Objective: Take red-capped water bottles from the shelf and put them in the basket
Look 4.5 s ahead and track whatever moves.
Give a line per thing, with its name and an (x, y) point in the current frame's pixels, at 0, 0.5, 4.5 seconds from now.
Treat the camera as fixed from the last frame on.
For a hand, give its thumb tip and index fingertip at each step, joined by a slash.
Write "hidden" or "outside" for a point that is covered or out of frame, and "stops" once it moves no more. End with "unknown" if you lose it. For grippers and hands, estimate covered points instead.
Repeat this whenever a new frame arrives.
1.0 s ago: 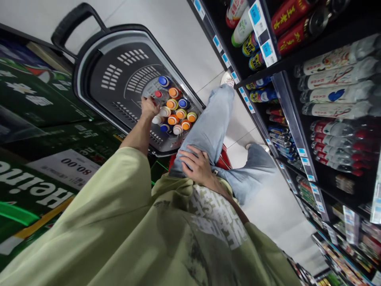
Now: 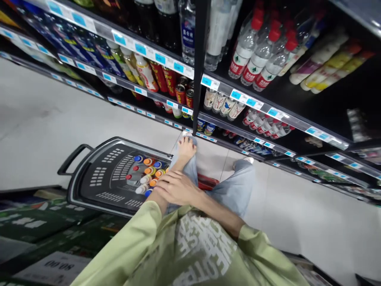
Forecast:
left hand: (194, 145)/(193, 143) (194, 145)/(193, 144) (187, 140)/(187, 143)
right hand: (153, 193)/(154, 188) (162, 183)/(160, 183) (193, 171)/(201, 159)

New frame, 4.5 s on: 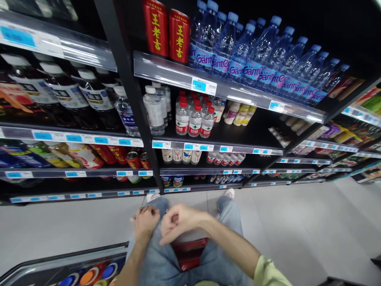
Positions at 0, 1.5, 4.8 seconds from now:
red-capped water bottle: (207, 124) (207, 124) (247, 248)
right hand: (162, 261)/(171, 235) (230, 143)/(235, 142) (243, 230)/(236, 228)

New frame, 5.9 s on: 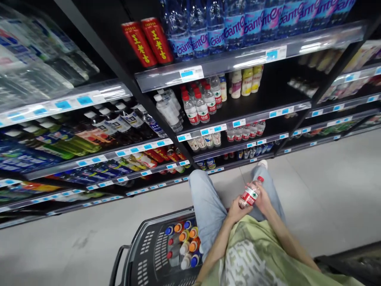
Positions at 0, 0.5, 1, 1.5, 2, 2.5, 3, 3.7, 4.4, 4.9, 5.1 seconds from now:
red-capped water bottle: (251, 194) (262, 195) (266, 195) (261, 196) stops
left hand: (252, 208)/(248, 203) (261, 208)/(257, 204) (263, 208)/(259, 193) (260, 210)/(254, 200) (263, 209)/(256, 199) (257, 207)/(253, 191) (256, 206)/(254, 192) (257, 206)/(254, 192) (257, 205)/(254, 192) (261, 207)/(256, 200) (261, 204)/(257, 198)
right hand: (255, 182)/(253, 183) (270, 182)/(267, 184) (276, 184)/(273, 185) (270, 184)/(268, 185) stops

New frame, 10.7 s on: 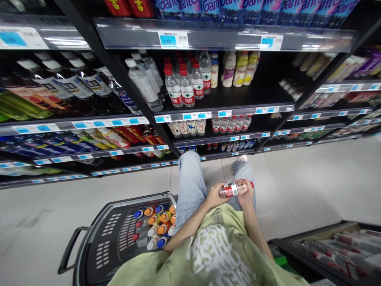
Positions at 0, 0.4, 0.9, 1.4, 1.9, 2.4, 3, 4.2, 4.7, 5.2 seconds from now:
left hand: (229, 198)/(228, 186) (232, 200)/(227, 193) (229, 191)/(228, 197) (227, 188)/(227, 190) (231, 196)/(227, 185) (229, 199)/(228, 186) (232, 198)/(227, 194) unknown

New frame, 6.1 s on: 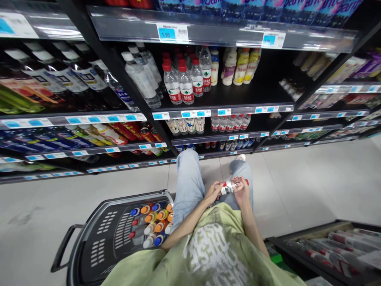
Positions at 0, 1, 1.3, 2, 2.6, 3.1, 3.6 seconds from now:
left hand: (222, 183)/(222, 187) (223, 183)/(222, 187) (227, 189)/(222, 183) (224, 184)/(223, 187) (224, 184)/(224, 188) (229, 196)/(224, 185) (228, 196)/(224, 185)

